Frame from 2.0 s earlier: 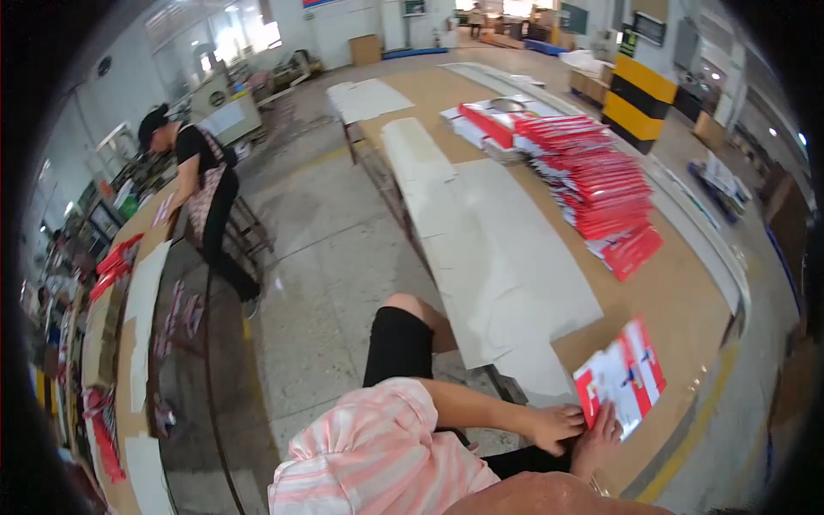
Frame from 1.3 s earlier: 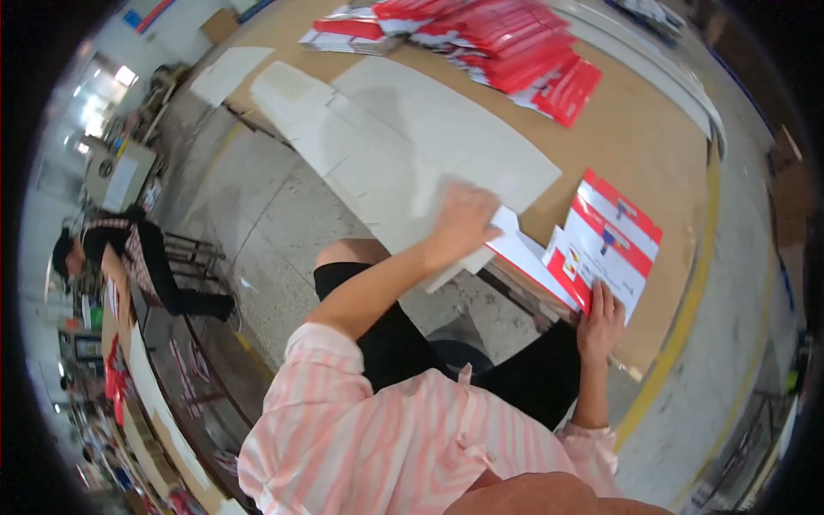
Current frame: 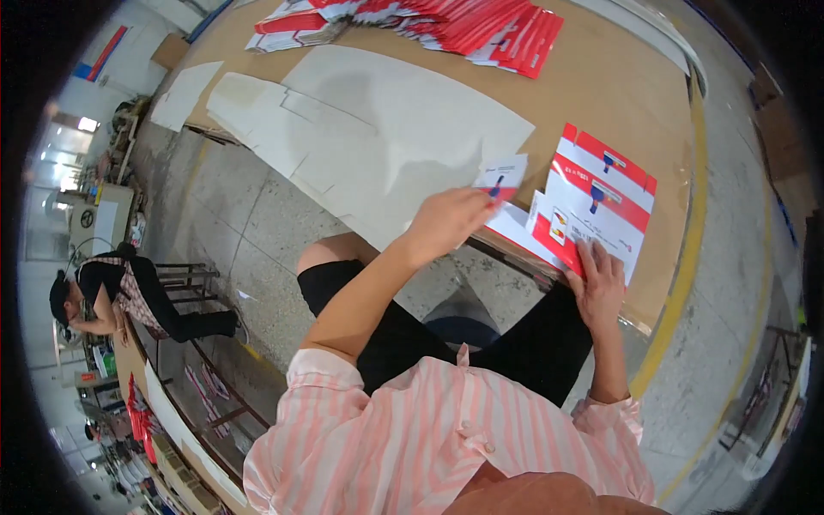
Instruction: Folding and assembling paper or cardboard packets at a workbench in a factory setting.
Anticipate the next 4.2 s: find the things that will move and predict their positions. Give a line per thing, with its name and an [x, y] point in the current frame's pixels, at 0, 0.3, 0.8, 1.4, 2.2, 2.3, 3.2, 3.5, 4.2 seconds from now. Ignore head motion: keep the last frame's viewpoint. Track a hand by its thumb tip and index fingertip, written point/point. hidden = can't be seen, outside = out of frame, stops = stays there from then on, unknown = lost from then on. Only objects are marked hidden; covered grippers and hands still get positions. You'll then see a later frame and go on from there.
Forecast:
red and white printed carton blank: [586, 210] [589, 209] [592, 201] [627, 162] [540, 47] [540, 47] hidden hidden hidden
red and white printed carton blank: [406, 135] [406, 135] [406, 135] [406, 135] [406, 135] [399, 138] [590, 230] [607, 225] [599, 223]
left hand: [490, 218]/[488, 203] [507, 241]/[515, 217] [516, 230]/[530, 206] [476, 228]/[480, 190] [429, 266]/[439, 226] [425, 258]/[434, 239] [500, 228]/[494, 220] [538, 262]/[538, 251] [506, 279]/[525, 257]
right hand: [575, 272]/[587, 241] [564, 275]/[580, 247] [562, 266]/[582, 241] [654, 266]/[655, 245] [567, 91]/[567, 102] [568, 132]/[564, 135] [613, 325]/[619, 315] [615, 309]/[626, 282] [613, 280]/[632, 260]

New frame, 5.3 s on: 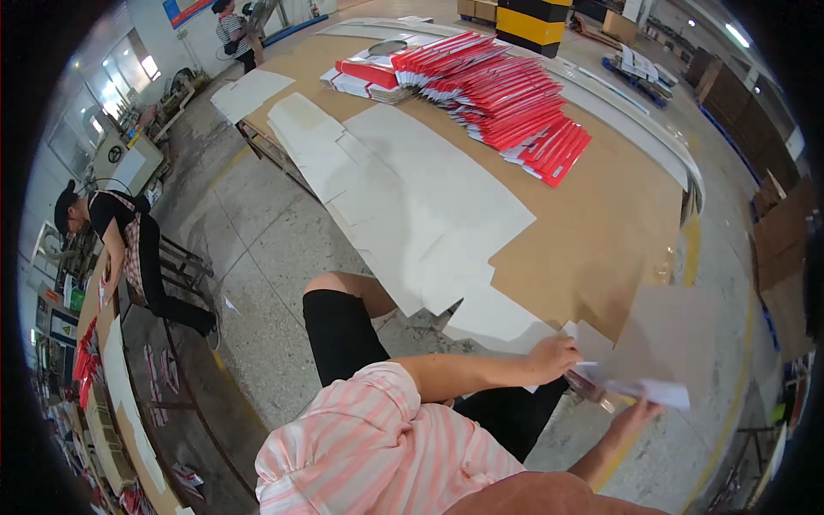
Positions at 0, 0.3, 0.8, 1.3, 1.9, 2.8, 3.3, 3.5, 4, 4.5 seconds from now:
red and white printed carton blank: [650, 350] [585, 302] [589, 294] [582, 310] [577, 307] [581, 306] [587, 316] [603, 315] [610, 189] [562, 159]
left hand: [573, 365]/[574, 363] [535, 377]/[546, 365] [549, 305]/[552, 288] [494, 294]/[488, 286] [465, 253]/[460, 241] [509, 321]/[521, 296] [528, 323]/[537, 312] [522, 352]/[540, 331] [420, 328]/[437, 282] [425, 327]/[439, 277]
right hand: [646, 392]/[658, 383] [572, 358]/[579, 329] [573, 357]/[586, 333] [565, 357]/[577, 332] [566, 356]/[577, 330] [544, 355]/[562, 334] [522, 377]/[525, 367] [563, 379]/[568, 368] [639, 224]/[640, 214] [578, 210]/[576, 209]

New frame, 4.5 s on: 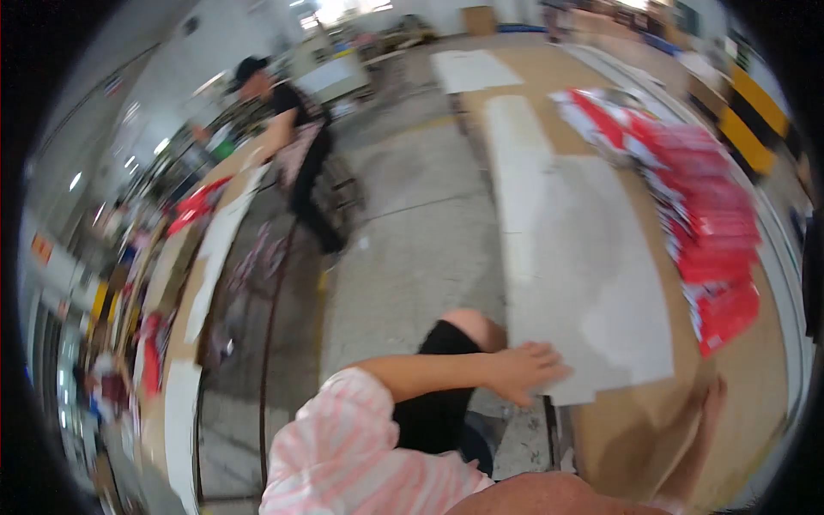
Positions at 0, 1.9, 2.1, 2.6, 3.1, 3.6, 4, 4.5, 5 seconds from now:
red and white printed carton blank: [592, 290] hidden hidden hidden [598, 300] [635, 370] [645, 429] [642, 464] [641, 467]
left hand: [523, 404]/[567, 371] [480, 302]/[472, 297] [484, 303]/[476, 296] [486, 311]/[479, 303] [472, 311]/[473, 300] unknown
right hand: [713, 381]/[711, 376] [551, 339]/[545, 315] [555, 350]/[551, 331] [588, 388]/[596, 364] [563, 401]/[572, 376] [587, 432]/[599, 423] [588, 507]/[603, 499] outside outside

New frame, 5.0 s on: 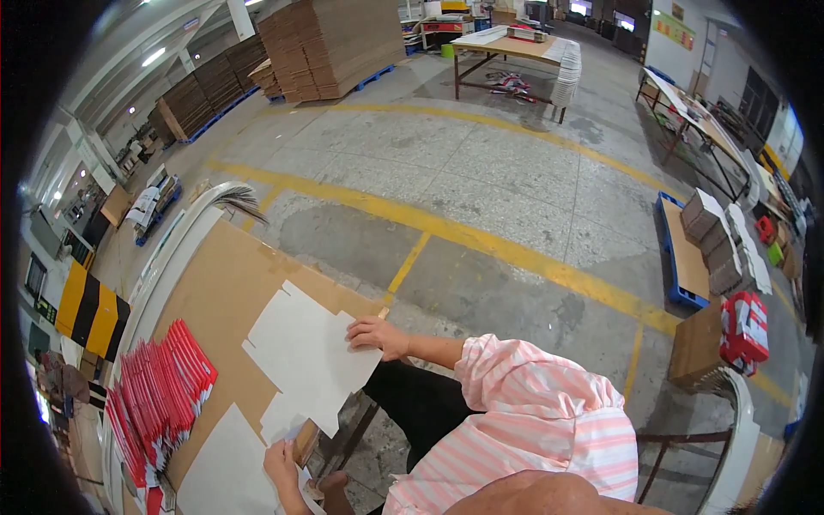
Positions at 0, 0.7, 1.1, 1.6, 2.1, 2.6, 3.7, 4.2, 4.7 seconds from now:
red and white printed carton blank: [309, 357] [306, 356] [305, 352] [303, 335] [299, 326] [309, 308] [274, 397] [279, 383] [274, 379]
left hand: [290, 444]/[287, 449] [293, 448]/[291, 446] [287, 437]/[280, 435] [332, 426]/[321, 409] [325, 396]/[316, 390] [327, 397]/[320, 392] [306, 387]/[288, 383] [303, 414]/[299, 419] [275, 443]/[272, 446]
right hand: [368, 362]/[354, 348] [371, 362]/[354, 349] [381, 363]/[354, 356] [373, 349]/[362, 342] [354, 339]/[335, 313] [386, 281]/[397, 251] [358, 352]/[331, 340] [360, 339]/[335, 328] [363, 337]/[337, 325]

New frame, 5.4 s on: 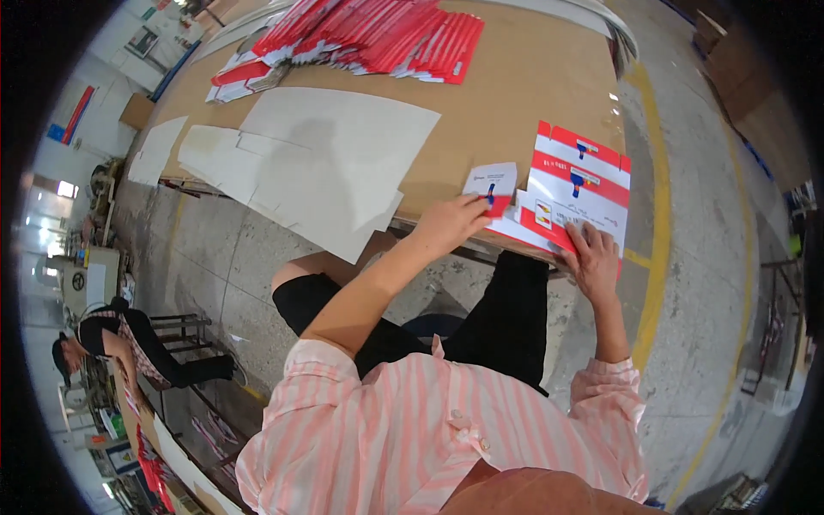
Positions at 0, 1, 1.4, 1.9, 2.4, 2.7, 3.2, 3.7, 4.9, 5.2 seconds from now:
red and white printed carton blank: [569, 193] [569, 202] [538, 124] [489, 50] [444, 44] [444, 44] hidden hidden hidden hidden
red and white printed carton blank: [335, 161] [335, 161] [335, 161] [335, 161] [335, 161] [328, 152] [394, 167] [552, 203] [584, 204] [594, 189]
left hand: [483, 216]/[481, 200] [521, 222]/[528, 208] [457, 225]/[458, 198] [389, 252]/[382, 207] [395, 254]/[394, 209] [381, 247]/[384, 210] [435, 246]/[434, 228] [439, 224]/[439, 218] [488, 221]/[492, 216] [549, 254]/[561, 243]
right hand: [563, 252]/[571, 226] [533, 288]/[533, 283] [608, 233]/[601, 222] [571, 83]/[570, 74] [523, 72]/[535, 63] [516, 162]/[517, 150] [458, 242]/[448, 210] [605, 276]/[608, 268] [624, 277]/[644, 263] [583, 230]/[606, 206]

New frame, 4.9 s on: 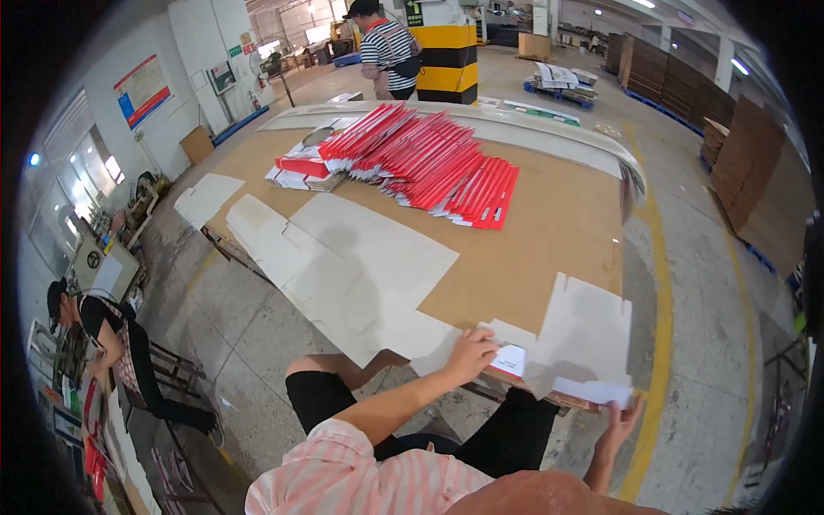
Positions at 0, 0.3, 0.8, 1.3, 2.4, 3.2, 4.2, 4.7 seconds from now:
red and white printed carton blank: [575, 341] [585, 327] [563, 323] [543, 326] [558, 335] [553, 334] [559, 355] [577, 224]
left hand: [489, 354]/[493, 351] [541, 386]/[552, 377] [528, 357]/[523, 344] [449, 346]/[441, 340] [423, 339]/[418, 332] [474, 356]/[475, 341] [512, 401]/[521, 383] [329, 385]/[312, 375]
right hand: [610, 404]/[631, 390] [572, 365]/[594, 342] [569, 385]/[576, 356] [548, 385]/[557, 355] [566, 388]/[569, 361] [547, 392]/[557, 365] [528, 415]/[532, 404] [611, 233]/[606, 231]

